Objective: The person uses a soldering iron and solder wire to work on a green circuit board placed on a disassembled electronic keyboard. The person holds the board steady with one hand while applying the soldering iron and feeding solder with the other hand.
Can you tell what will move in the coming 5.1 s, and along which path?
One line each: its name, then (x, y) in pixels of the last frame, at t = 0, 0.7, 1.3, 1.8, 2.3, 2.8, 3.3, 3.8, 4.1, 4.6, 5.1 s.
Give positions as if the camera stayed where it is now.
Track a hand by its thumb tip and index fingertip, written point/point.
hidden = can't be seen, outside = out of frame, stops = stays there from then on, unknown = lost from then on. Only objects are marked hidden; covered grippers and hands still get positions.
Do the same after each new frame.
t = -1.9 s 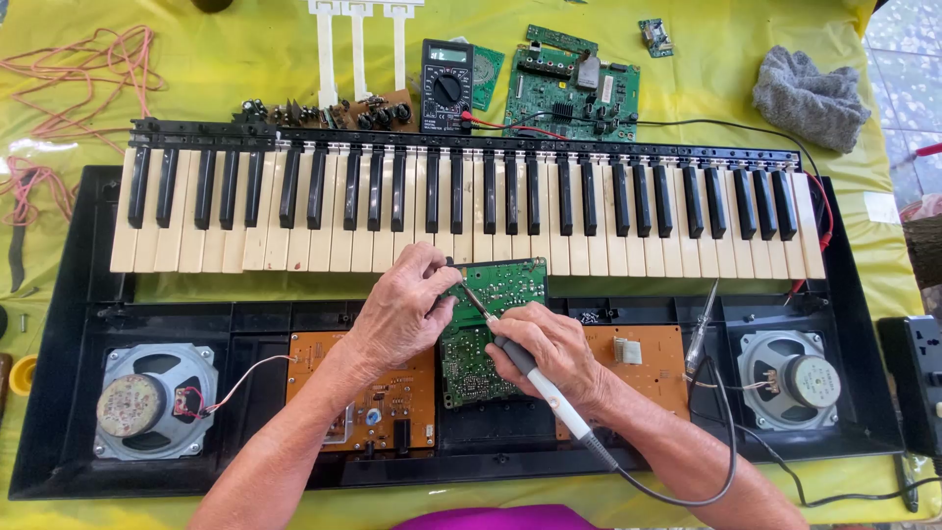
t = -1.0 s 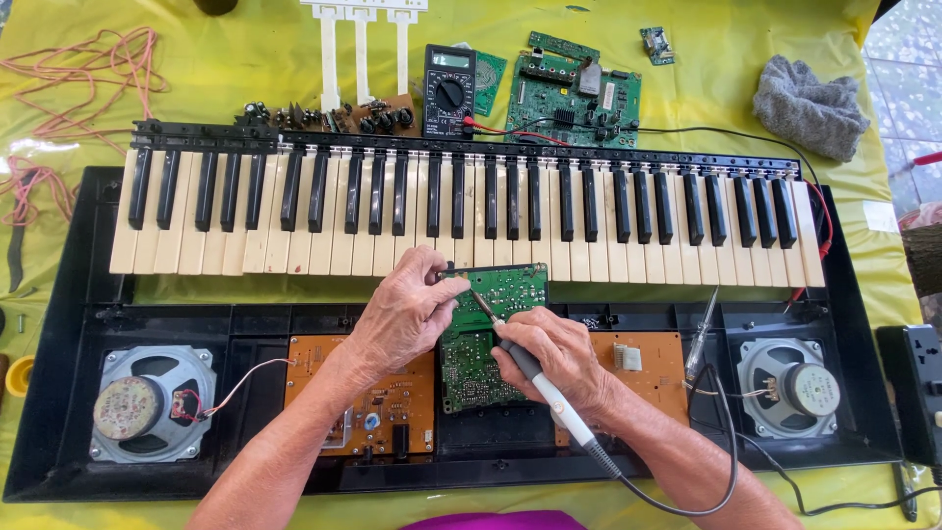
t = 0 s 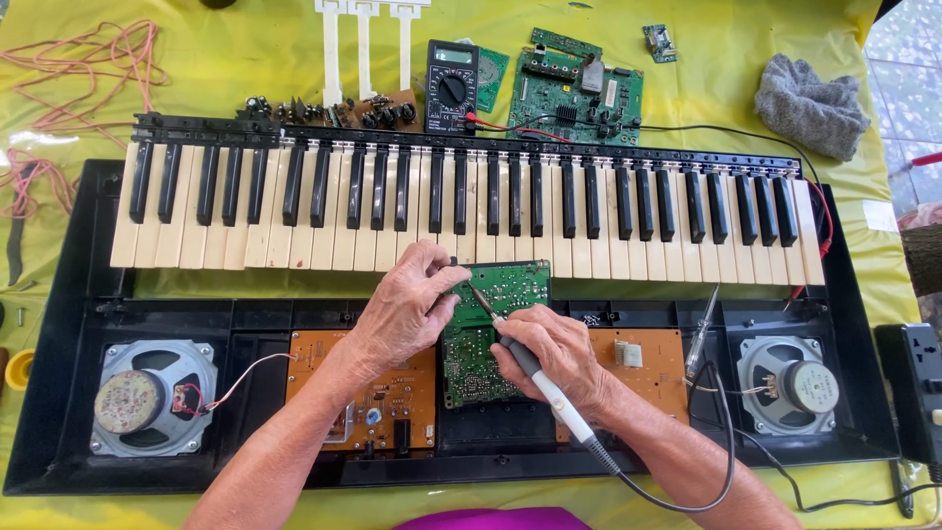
grey and white soldering iron: (542, 381) (538, 382) (546, 383) (546, 384) (540, 386) (535, 389) (539, 395) (541, 398) stops
left hand: (454, 297)/(466, 280) (454, 297)/(465, 279) (455, 298)/(464, 279) (438, 287)/(464, 278) (435, 287)/(465, 278) (437, 286)/(465, 277) (445, 286)/(464, 277) stops
right hand: (495, 341)/(498, 328) (491, 343)/(491, 328) (500, 343)/(501, 332) (499, 346)/(500, 332) (495, 349)/(494, 337) (486, 351)/(485, 339) (491, 358)/(491, 349) (491, 362)/(494, 354) (495, 361)/(497, 352) (497, 358)/(501, 350) (501, 361)/(506, 357)

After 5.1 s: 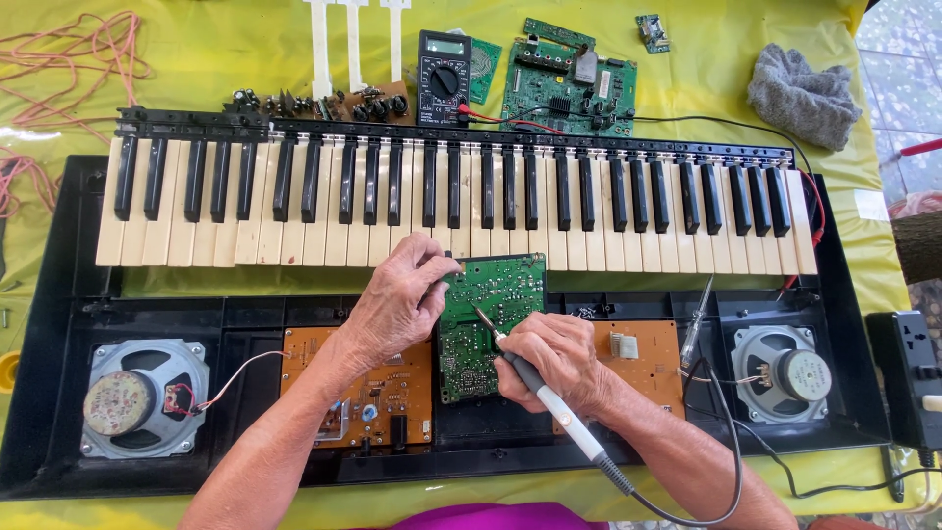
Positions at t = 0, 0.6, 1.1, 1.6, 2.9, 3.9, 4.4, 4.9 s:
left hand: (443, 282)/(459, 272) (443, 283)/(458, 271) (443, 284)/(458, 272) (452, 291)/(465, 281) (464, 309)/(474, 290) stops

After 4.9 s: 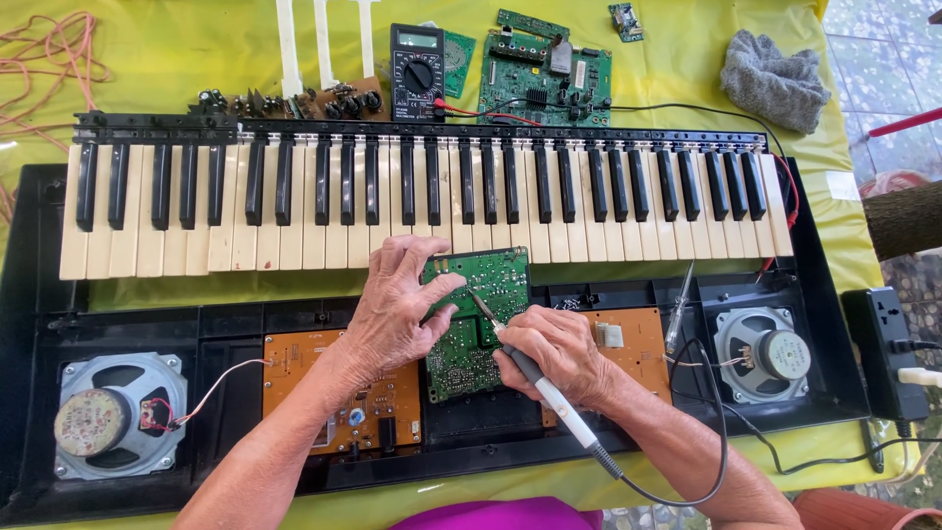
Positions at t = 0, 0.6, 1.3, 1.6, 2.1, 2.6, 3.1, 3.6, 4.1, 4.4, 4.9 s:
right hand: (497, 346)/(497, 337) (497, 339)/(500, 329) (502, 337)/(504, 326) (502, 340)/(506, 330) (502, 347)/(508, 339) (507, 348)/(510, 342) (507, 346)/(512, 340) (510, 347)/(515, 339) (505, 337)/(508, 327) stops

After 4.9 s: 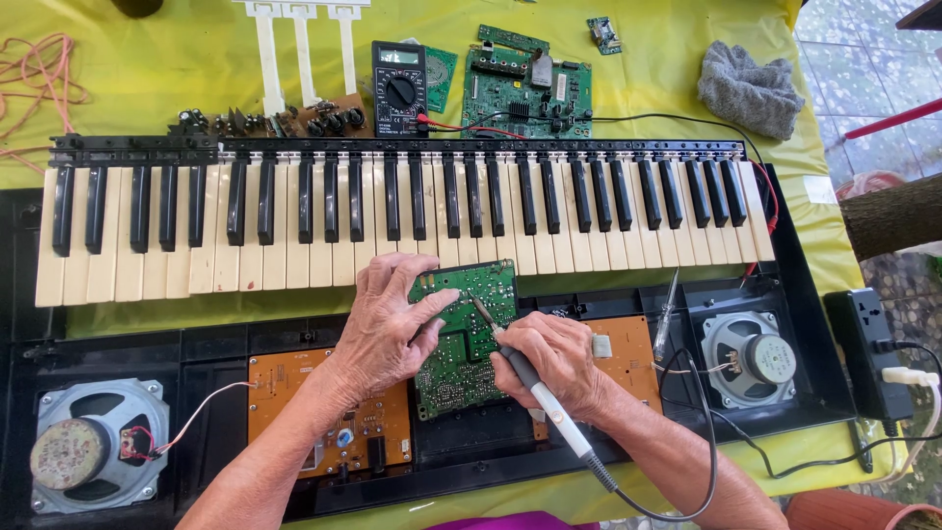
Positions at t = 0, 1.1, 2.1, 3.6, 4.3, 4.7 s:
right hand: (493, 352)/(499, 341) (498, 353)/(507, 348) (502, 357)/(509, 351) (503, 357)/(514, 356) (503, 360)/(507, 358) (499, 361)/(507, 362)

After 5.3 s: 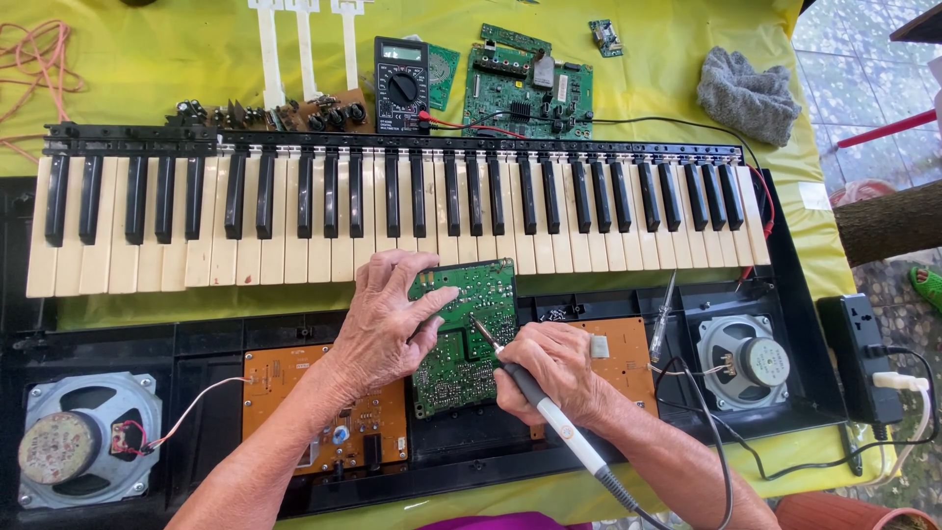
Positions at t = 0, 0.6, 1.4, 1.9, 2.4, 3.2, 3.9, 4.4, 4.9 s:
grey and white soldering iron: (546, 406) (545, 412) (549, 409) (548, 410) (549, 409) (554, 414) (593, 410) (560, 428) (556, 434)
left hand: (437, 320)/(454, 296) (436, 319)/(453, 295) (446, 338)/(463, 322) (453, 343)/(455, 333) (452, 345)/(455, 335) (451, 345)/(454, 335) (448, 352)/(451, 348) (463, 359)/(469, 341) (466, 361)/(473, 343)
right hand: (496, 367)/(504, 366) (493, 371)/(501, 371) (498, 370)/(507, 371) (499, 371)/(504, 374) (498, 372)/(504, 372) (503, 375)/(508, 377) (534, 390)/(535, 363) (514, 391)/(514, 376) (510, 390)/(513, 384)

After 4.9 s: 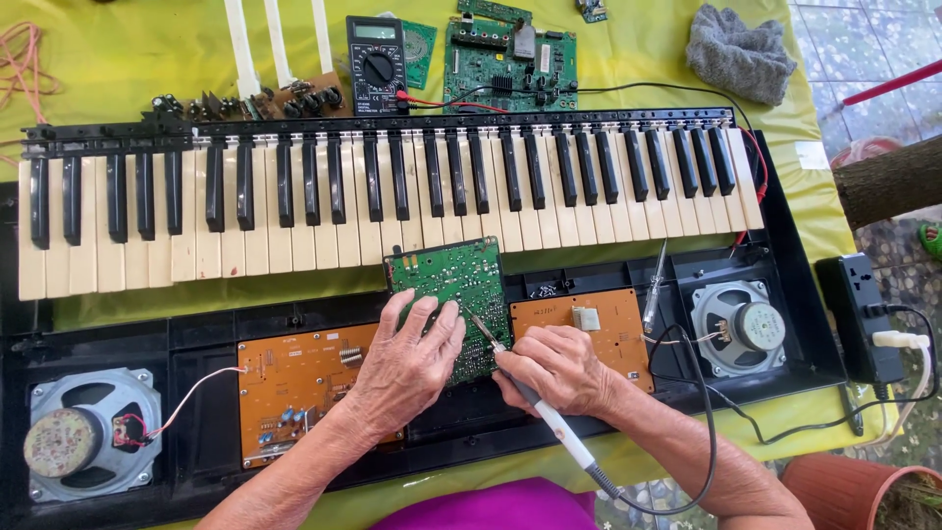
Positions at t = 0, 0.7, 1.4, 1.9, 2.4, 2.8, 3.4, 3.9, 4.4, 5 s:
grey and white soldering iron: (542, 406) (543, 402) (544, 400) (546, 398) (547, 396) (544, 393) (538, 385) (535, 381) (539, 380) (551, 372)
right hand: (495, 366)/(498, 360) (499, 363)/(499, 359) (501, 362)/(500, 353) (503, 363)/(504, 354) (502, 358)/(504, 349) (501, 357)/(501, 346) (495, 349)/(495, 336) (491, 351)/(498, 334) (495, 351)/(502, 331) (498, 344)/(509, 326)

